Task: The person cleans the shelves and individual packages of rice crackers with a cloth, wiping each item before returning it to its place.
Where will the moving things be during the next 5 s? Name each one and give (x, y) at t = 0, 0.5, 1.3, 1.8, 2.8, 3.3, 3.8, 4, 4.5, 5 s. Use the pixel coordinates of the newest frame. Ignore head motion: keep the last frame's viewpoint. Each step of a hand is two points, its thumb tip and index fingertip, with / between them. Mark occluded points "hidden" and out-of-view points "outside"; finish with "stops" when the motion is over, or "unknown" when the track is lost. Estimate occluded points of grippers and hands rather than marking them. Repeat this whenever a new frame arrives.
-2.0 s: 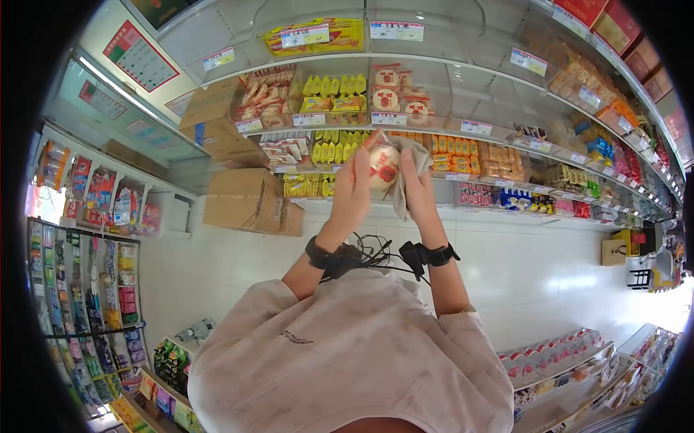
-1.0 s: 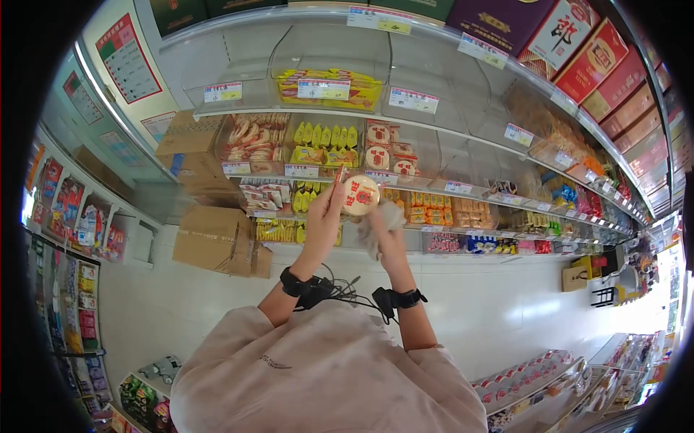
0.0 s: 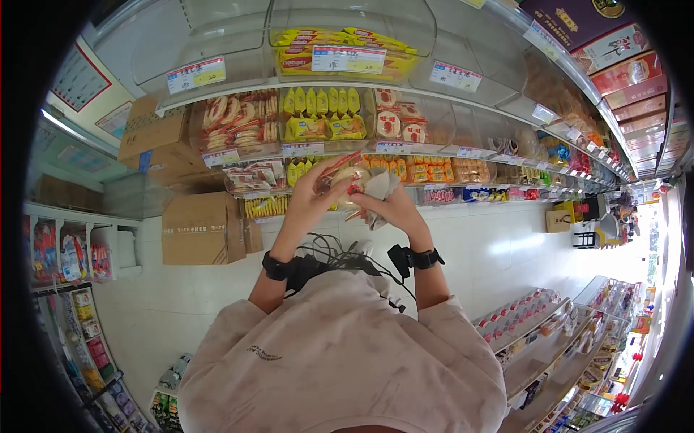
grey cleaning cloth: (378, 195) (439, 175) (425, 117) (430, 115) (250, 118) (251, 121) (297, 157) (312, 168) (365, 164) (404, 174)
round rice cracker packet with red print: (348, 184) (404, 174) (400, 119) (388, 123) stops
round rice cracker packet with red print: hidden hidden hidden hidden (228, 115) (227, 116) (218, 145) (239, 157) (328, 144) (367, 156)
left hand: (348, 181)/(342, 157) (417, 165)/(411, 155) (425, 138)/(427, 122) (428, 138)/(429, 129) (232, 126)/(221, 117) (215, 128)/(220, 122) (209, 140)/(222, 128) (237, 149)/(251, 139) (338, 145)/(329, 136) (370, 145)/(368, 137)
right hand: (355, 194)/(357, 187) (439, 155)/(424, 159) (421, 122)/(425, 116) (425, 127)/(431, 116) (243, 101)/(248, 119) (249, 112)/(253, 126) (300, 139)/(300, 144) (319, 148)/(314, 152) (365, 164)/(363, 151) (400, 164)/(393, 159)

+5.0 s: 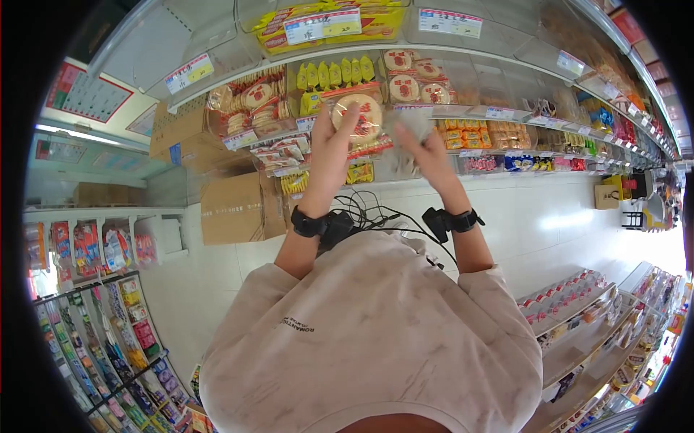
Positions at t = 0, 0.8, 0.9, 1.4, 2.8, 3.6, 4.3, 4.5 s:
grey cleaning cloth: (409, 135) (446, 120) (445, 114) (455, 132) (462, 116) (334, 116) (471, 91) (482, 83)
round rice cracker packet with red print: (357, 118) (413, 111) (415, 124) (409, 128) (383, 115) (332, 155) (433, 113) (437, 98)
left hand: (356, 106)/(358, 99) (426, 114)/(411, 87) (435, 118)/(428, 105) (415, 106)/(400, 87) (367, 123)/(366, 104) (325, 131)/(329, 135) (425, 113)/(424, 107) (435, 97)/(429, 90)
right hand: (401, 124)/(397, 120) (432, 123)/(426, 111) (438, 121)/(441, 95) (440, 127)/(431, 114) (476, 108)/(461, 106) (328, 113)/(336, 111) (464, 103)/(474, 84) (478, 95)/(486, 77)

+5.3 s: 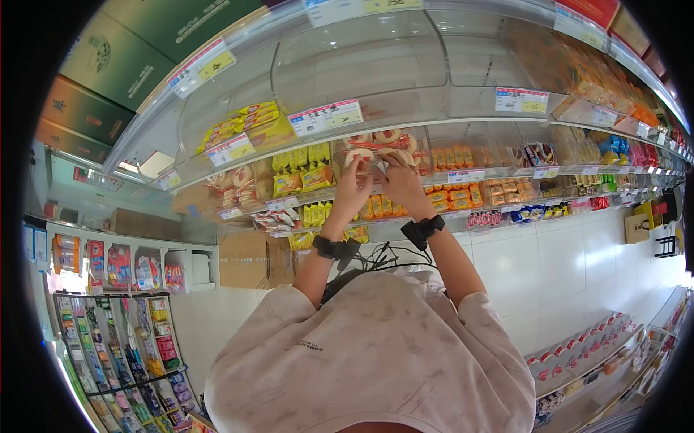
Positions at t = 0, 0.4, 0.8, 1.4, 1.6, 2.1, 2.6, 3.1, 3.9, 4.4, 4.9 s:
grey cleaning cloth: (387, 162) (385, 154) (228, 189) (228, 186) (236, 191) (253, 186) (226, 215) (321, 211) (350, 242) (339, 217) (316, 224)
round rice cracker packet with red print: (241, 176) (241, 176) (241, 176) (233, 185) (222, 191) (210, 212) (240, 231) (309, 234) (327, 234) (320, 224) (314, 248)
left hand: (370, 176)/(363, 157) (269, 180)/(277, 173) (222, 185)/(223, 179) (229, 183)/(233, 182) (211, 188)/(219, 186) (193, 205)/(202, 206) (235, 220)/(240, 205) (292, 224)/(304, 213) (325, 223)/(325, 218) (300, 229)/(285, 220) (295, 231)/(310, 228)
right hand: (378, 170)/(385, 168) (379, 140)/(388, 155) (224, 178)/(240, 186) (221, 192)/(237, 193) (233, 176)/(247, 191) (260, 169)/(266, 165) (228, 241)/(224, 232) (337, 196)/(333, 191) (338, 244)/(336, 234) (334, 211)/(329, 212) (302, 213)/(309, 203)

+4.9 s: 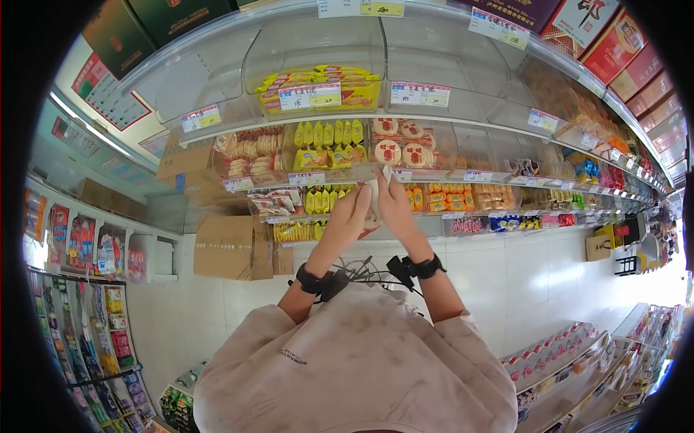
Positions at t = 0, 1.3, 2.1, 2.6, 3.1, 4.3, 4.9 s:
grey cleaning cloth: (380, 189) (384, 181) (407, 191) (435, 178) (424, 195) (449, 190) (305, 166)
round rice cracker packet with red print: (370, 214) (364, 189) (363, 195) (366, 192) (392, 167) (388, 152) (388, 152)
left hand: (362, 191)/(369, 194) (354, 169)/(361, 187) (372, 195)/(368, 184) (369, 189)/(363, 170) (391, 187)/(388, 177) (406, 162)/(409, 161) (247, 166)/(249, 161)
right hand: (373, 174)/(370, 170) (383, 172)/(376, 175) (394, 183)/(394, 172) (425, 172)/(426, 165) (420, 188)/(420, 181) (446, 199)/(449, 183) (301, 170)/(305, 175)

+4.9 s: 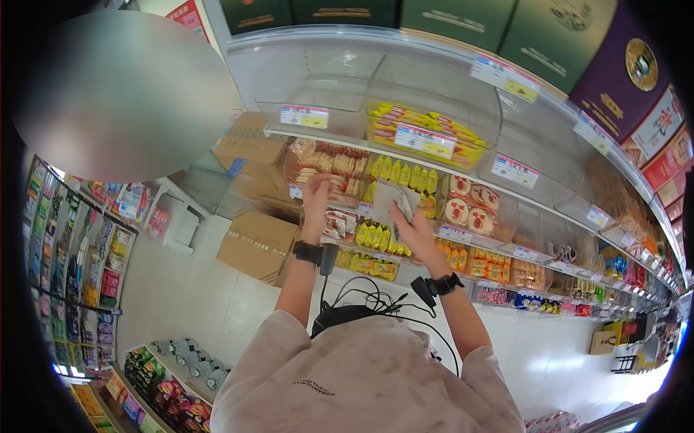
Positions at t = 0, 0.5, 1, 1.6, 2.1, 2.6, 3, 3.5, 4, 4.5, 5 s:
grey cleaning cloth: (395, 202) (332, 170) (334, 171) (363, 189) (385, 207) (453, 252) (448, 236) (461, 248) (444, 239) (461, 239) (492, 257)
round rice cracker packet with red print: hidden (304, 175) (310, 170) (329, 180) (359, 199) (432, 238) (443, 240) (445, 239) (439, 225) (450, 243) (466, 256)
left hand: (327, 179)/(330, 175) (301, 169)/(294, 162) (307, 159)/(308, 152) (317, 185)/(321, 180) (366, 204)/(364, 188) (429, 236)/(431, 219) (439, 227)/(445, 229) (435, 220)/(439, 232) (427, 202)/(446, 205) (444, 226)/(449, 236) (449, 236)/(444, 251)
right hand: (391, 205)/(390, 211) (330, 166)/(333, 172) (333, 166)/(337, 171) (345, 190)/(351, 183) (381, 207)/(387, 188) (452, 240)/(451, 231) (439, 248)/(447, 223) (464, 233)/(452, 230) (441, 250)/(447, 222) (461, 230)/(458, 229) (485, 247)/(484, 244)

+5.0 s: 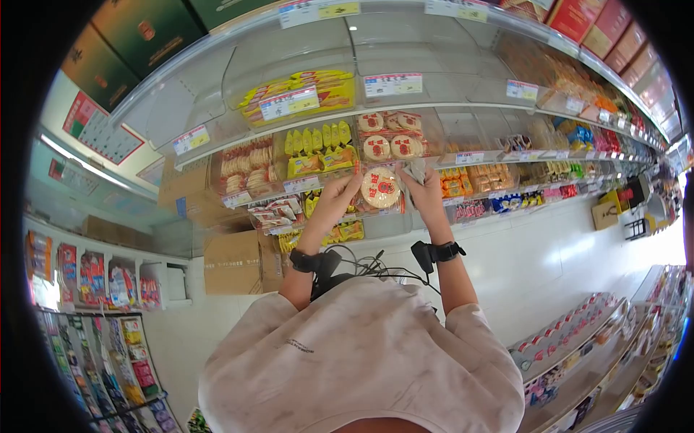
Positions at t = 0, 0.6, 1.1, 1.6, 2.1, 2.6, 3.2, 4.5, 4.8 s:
grey cleaning cloth: (414, 175) (432, 195) (436, 191) (425, 144) (410, 148) (433, 147) (328, 159) (262, 187) (254, 180)
round rice cracker packet with red print: (381, 187) (398, 178) (400, 178) (395, 133) (381, 144) (378, 147) stops
left hand: (356, 176)/(362, 191) (398, 183)/(402, 176) (402, 174)/(394, 164) (406, 153)/(389, 133) (406, 156)/(405, 145) (393, 143)/(384, 130) (274, 162)/(280, 156) (243, 180)/(238, 174) (229, 180)/(225, 176)
right hand: (400, 169)/(400, 167) (423, 186)/(421, 184) (430, 190)/(428, 180) (418, 146)/(419, 140) (408, 149)/(410, 134) (429, 151)/(430, 142) (326, 153)/(325, 159) (260, 180)/(260, 184) (248, 173)/(251, 178)

